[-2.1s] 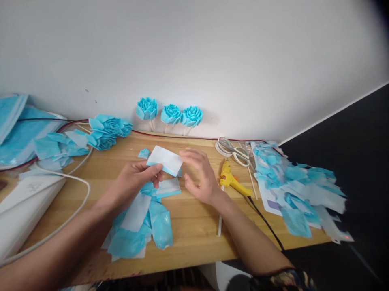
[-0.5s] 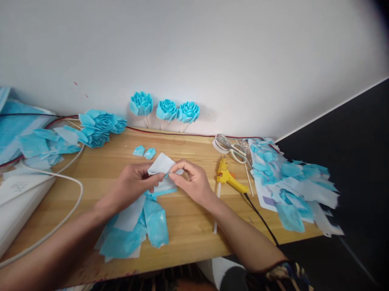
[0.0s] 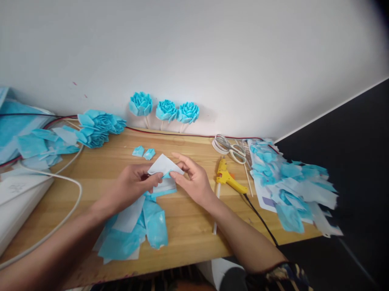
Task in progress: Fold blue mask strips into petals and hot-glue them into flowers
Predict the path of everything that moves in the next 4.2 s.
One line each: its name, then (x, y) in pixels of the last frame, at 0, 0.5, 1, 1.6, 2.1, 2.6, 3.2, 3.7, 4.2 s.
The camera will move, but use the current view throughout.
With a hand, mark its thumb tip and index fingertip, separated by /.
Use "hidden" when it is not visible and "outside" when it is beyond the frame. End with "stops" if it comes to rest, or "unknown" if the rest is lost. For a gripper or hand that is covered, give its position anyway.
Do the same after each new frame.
blue and white mask strip: (164, 167) (167, 165) (168, 163) (160, 160) (158, 157) (158, 158) (157, 158) (157, 158) (160, 162)
yellow hot glue gun: (226, 176) (226, 176) (226, 176) (226, 176) (225, 175) (213, 176) (209, 179) stops
left hand: (164, 174)/(158, 185) (166, 176)/(160, 182) (165, 172)/(159, 179) (160, 167)/(148, 182) (159, 166)/(147, 180) (157, 169)/(151, 179) (157, 172)/(154, 178) (157, 170)/(153, 178) (160, 176)/(160, 180)
right hand: (170, 174)/(169, 157) (172, 173)/(173, 173) (170, 172)/(173, 175) (210, 156)/(207, 143) (231, 184)/(224, 165) (215, 174)/(197, 158) (207, 180)/(192, 158) (206, 181)/(191, 158) (203, 181)/(190, 159)

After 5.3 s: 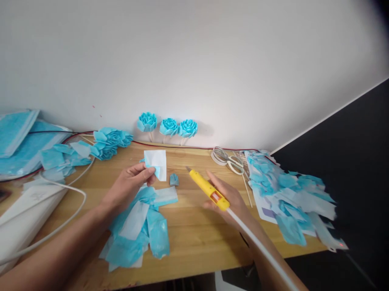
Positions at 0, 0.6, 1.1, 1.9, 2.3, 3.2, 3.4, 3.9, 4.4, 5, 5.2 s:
blue and white mask strip: (156, 164) (161, 169) (164, 167) (169, 168) (166, 169) (169, 173) (170, 174) (165, 177) (159, 180) (157, 177) (153, 171)
left hand: (156, 168)/(152, 181) (160, 173)/(152, 187) (161, 176)/(153, 186) (166, 182)/(159, 189) (161, 175)/(157, 184) (161, 172)/(156, 186) (158, 168)/(161, 173) (161, 176)/(159, 183) (159, 175)/(155, 181) (158, 172)/(155, 175) (152, 166)/(150, 170)
right hand: (203, 199)/(201, 171) (209, 179)/(206, 155) (164, 178)/(167, 149) (167, 175)/(168, 154) (167, 176)/(169, 152) (172, 170)/(171, 170) (173, 169)/(172, 169) (170, 172)/(168, 166) (170, 176)/(161, 181) (170, 178)/(159, 179) (173, 177)/(158, 174)

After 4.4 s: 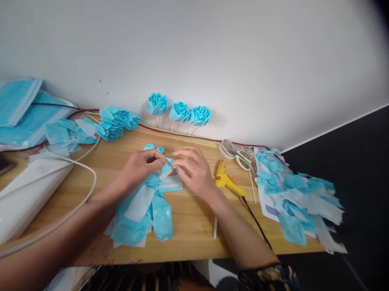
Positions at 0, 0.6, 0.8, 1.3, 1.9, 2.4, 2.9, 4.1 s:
blue and white mask strip: (168, 167) (166, 163) (162, 157) (169, 160) (171, 163) (171, 164) (172, 164) (168, 157)
left hand: (168, 161)/(163, 167) (167, 158)/(164, 161) (161, 151)/(159, 156) (165, 154)/(163, 161) (170, 156)/(164, 164) (171, 159)/(166, 163) (171, 157)/(165, 161) (166, 153)/(157, 165)
right hand: (179, 164)/(170, 168) (179, 165)/(167, 166) (182, 165)/(168, 160) (178, 158)/(173, 145) (172, 163)/(169, 151) (171, 165)/(169, 150) (167, 171)/(167, 148) (223, 179)/(214, 163)

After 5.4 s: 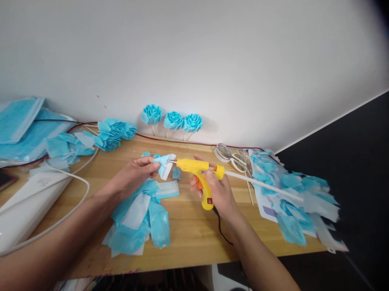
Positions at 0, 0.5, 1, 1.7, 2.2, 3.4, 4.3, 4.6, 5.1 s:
blue and white mask strip: (165, 165) (165, 166) (163, 164) (160, 162) (163, 163) (172, 175) (171, 177) stops
yellow hot glue gun: (199, 171) (196, 173) (194, 173) (188, 192) (218, 184) stops
left hand: (162, 164)/(155, 172) (162, 165)/(157, 171) (161, 162)/(156, 170) (160, 159)/(156, 166) (161, 161)/(153, 172) (169, 175)/(165, 182) (169, 175)/(162, 183) (169, 175)/(162, 183) (167, 172)/(163, 180)
right hand: (203, 167)/(193, 157) (197, 170)/(190, 159) (195, 172)/(189, 160) (183, 211)/(184, 171) (224, 191)/(217, 174) (177, 167)/(172, 157) (173, 175)/(169, 160) (174, 176)/(168, 161) (176, 170)/(170, 156)

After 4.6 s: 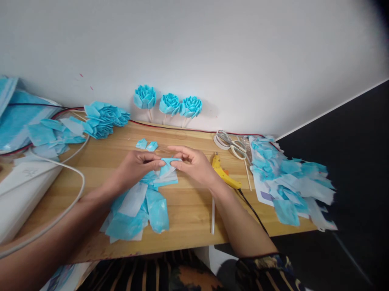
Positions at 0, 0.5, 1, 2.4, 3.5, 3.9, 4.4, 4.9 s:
blue and white mask strip: (168, 165) (166, 164) (163, 150) (166, 165) (167, 159) (165, 156) (169, 159) (170, 163)
left hand: (166, 162)/(160, 171) (164, 159)/(160, 168) (155, 147)/(145, 164) (167, 160)/(159, 169) (163, 156)/(161, 164) (159, 151)/(153, 165) (165, 157)/(160, 167) (164, 156)/(163, 164)
right hand: (171, 164)/(165, 148) (174, 158)/(167, 142) (178, 154)/(181, 141) (171, 158)/(167, 149) (166, 163)/(166, 142) (163, 166)/(168, 139) (164, 162)/(167, 140) (167, 166)/(169, 141)

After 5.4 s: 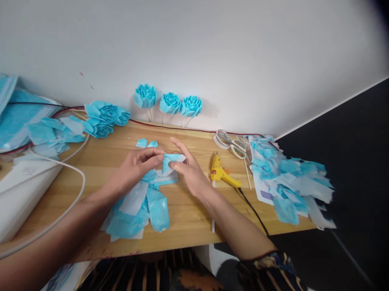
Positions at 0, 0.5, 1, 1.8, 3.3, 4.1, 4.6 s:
blue and white mask strip: (171, 162) (167, 162) (166, 163) (170, 158) (165, 161) (161, 154) (159, 153)
left hand: (166, 157)/(165, 163) (164, 153)/(160, 161) (166, 156)/(161, 163) (167, 159)/(158, 171) (169, 158)/(161, 166) (160, 149)/(150, 163) (159, 148)/(149, 162)
right hand: (169, 165)/(170, 138) (168, 159)/(167, 138) (172, 155)/(169, 147) (176, 153)/(173, 145) (172, 158)/(168, 144) (186, 150)/(186, 150) (185, 143)/(181, 149)

